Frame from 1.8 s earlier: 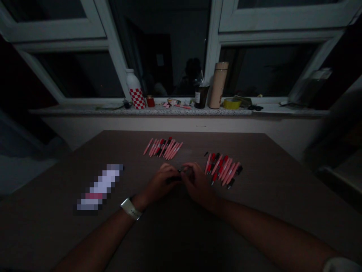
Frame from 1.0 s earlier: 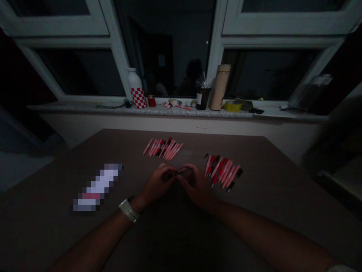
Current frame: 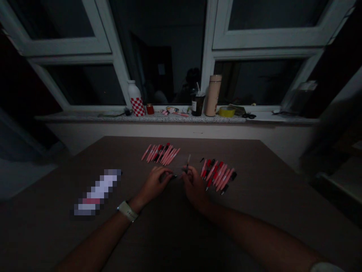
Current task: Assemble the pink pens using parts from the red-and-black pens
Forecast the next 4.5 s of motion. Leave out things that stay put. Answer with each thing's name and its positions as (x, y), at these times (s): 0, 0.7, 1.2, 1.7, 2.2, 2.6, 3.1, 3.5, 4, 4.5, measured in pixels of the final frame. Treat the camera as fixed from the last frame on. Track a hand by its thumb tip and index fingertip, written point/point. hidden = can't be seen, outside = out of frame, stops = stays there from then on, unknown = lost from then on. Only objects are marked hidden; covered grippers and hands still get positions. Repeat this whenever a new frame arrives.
pen refill with black grip: (187, 166) (196, 165) (196, 170) (195, 167) (189, 171) stops
small black pen part: (202, 160) (202, 160) (193, 162) (184, 164) hidden hidden hidden (177, 175) stops
left hand: (172, 176)/(173, 174) (196, 161)/(194, 161) (199, 161)/(198, 163) (182, 164)/(180, 166) (175, 175)/(174, 176) (175, 176)/(174, 177) (175, 175)/(174, 177) (169, 166)/(170, 167) (175, 170)/(172, 171) (167, 171)/(169, 169)
right hand: (183, 173)/(183, 169) (190, 171)/(190, 174) (190, 171)/(189, 173) (188, 169)/(188, 175) (182, 172)/(183, 179) stops

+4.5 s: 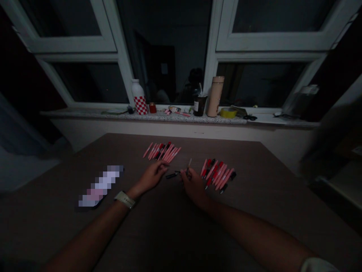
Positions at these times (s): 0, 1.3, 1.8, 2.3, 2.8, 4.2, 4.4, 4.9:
left hand: (167, 169)/(170, 166) (172, 173)/(171, 172) (173, 175)/(173, 175) (172, 178)/(173, 171) (167, 175)/(169, 173) (166, 168)/(167, 164) (166, 168)/(165, 162) (165, 167)/(164, 161)
right hand: (182, 170)/(182, 177) (180, 171)/(180, 179) (176, 175)/(176, 181) (183, 169)/(182, 175) (185, 167)/(185, 173) (180, 171)/(181, 174) (178, 173)/(181, 174) (176, 174)/(178, 177)

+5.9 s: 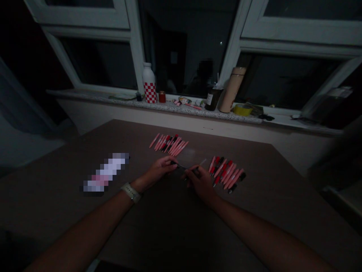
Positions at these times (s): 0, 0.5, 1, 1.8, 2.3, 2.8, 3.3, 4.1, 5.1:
black-capped clear pen: (179, 166) (178, 164) (175, 160) (173, 162) (177, 168) (178, 169) (178, 168) stops
pen refill with black grip: (197, 167) (197, 164) (192, 170) (189, 175) hidden hidden hidden hidden hidden
left hand: (178, 166)/(177, 164) (180, 167)/(181, 165) (176, 161)/(178, 159) (172, 160)/(171, 159) (179, 165)/(174, 166) (179, 166)/(176, 167) (180, 168)/(179, 160) (182, 171)/(181, 156) (182, 171)/(180, 155)
right hand: (185, 170)/(188, 173) (187, 167)/(188, 164) (188, 169)/(184, 163) (185, 173)/(181, 168) (180, 177)/(182, 167) (179, 178)/(178, 172) (179, 176)/(177, 173) (179, 177)/(178, 170) (178, 177)/(177, 169)

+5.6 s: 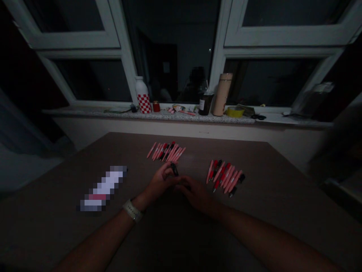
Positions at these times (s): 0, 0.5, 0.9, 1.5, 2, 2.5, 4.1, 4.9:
black-capped clear pen: (176, 173) (175, 174) (173, 175) (175, 173) (176, 174) (174, 171) (175, 168) (179, 163)
left hand: (180, 179)/(178, 164) (181, 179)/(178, 164) (178, 175)/(173, 162) (180, 178)/(177, 164) (181, 179)/(177, 165) (177, 171)/(168, 157) (181, 162)/(182, 150) (191, 154)/(191, 149)
right hand: (177, 186)/(174, 181) (175, 188)/(174, 182) (176, 187)/(174, 188) (175, 188)/(174, 192) (175, 190)/(173, 192) (176, 188)/(174, 188) (186, 176)/(179, 181) (185, 178)/(179, 183)

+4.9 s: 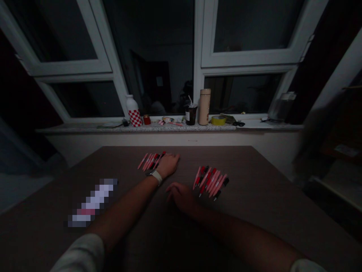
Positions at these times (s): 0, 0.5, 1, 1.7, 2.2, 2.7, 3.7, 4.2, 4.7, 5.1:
red-capped clear pen: (201, 178) hidden hidden (172, 180) (172, 183) (173, 184) (172, 183) (168, 178) (163, 177) (161, 177)
left hand: (179, 163)/(180, 158) (202, 179)/(202, 171) (199, 177)/(202, 169) (165, 185)/(165, 174) (168, 190)/(169, 178) (167, 186)/(169, 183) (169, 190)/(169, 181) (166, 185)/(168, 177) (166, 184)/(165, 175) (165, 184)/(164, 174)

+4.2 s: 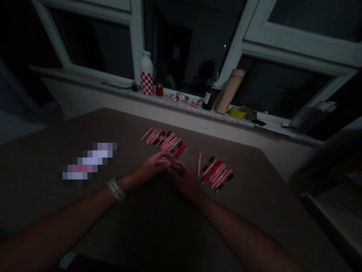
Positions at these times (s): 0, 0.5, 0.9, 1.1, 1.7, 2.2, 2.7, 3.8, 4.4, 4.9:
red-capped clear pen: (176, 157) (170, 155) (168, 155) (169, 156) (168, 157) (168, 156) (168, 157) (163, 154) stops
left hand: (172, 164)/(173, 157) (171, 163)/(170, 153) (170, 162)/(169, 152) (171, 163)/(169, 152) (171, 163)/(169, 153) (170, 163)/(169, 152) (170, 162)/(168, 151) (166, 154)/(164, 151) (166, 157)/(164, 154) (167, 161)/(165, 155)
right hand: (169, 170)/(170, 164) (169, 170)/(169, 164) (169, 169)/(165, 169) (166, 172)/(167, 172) stops

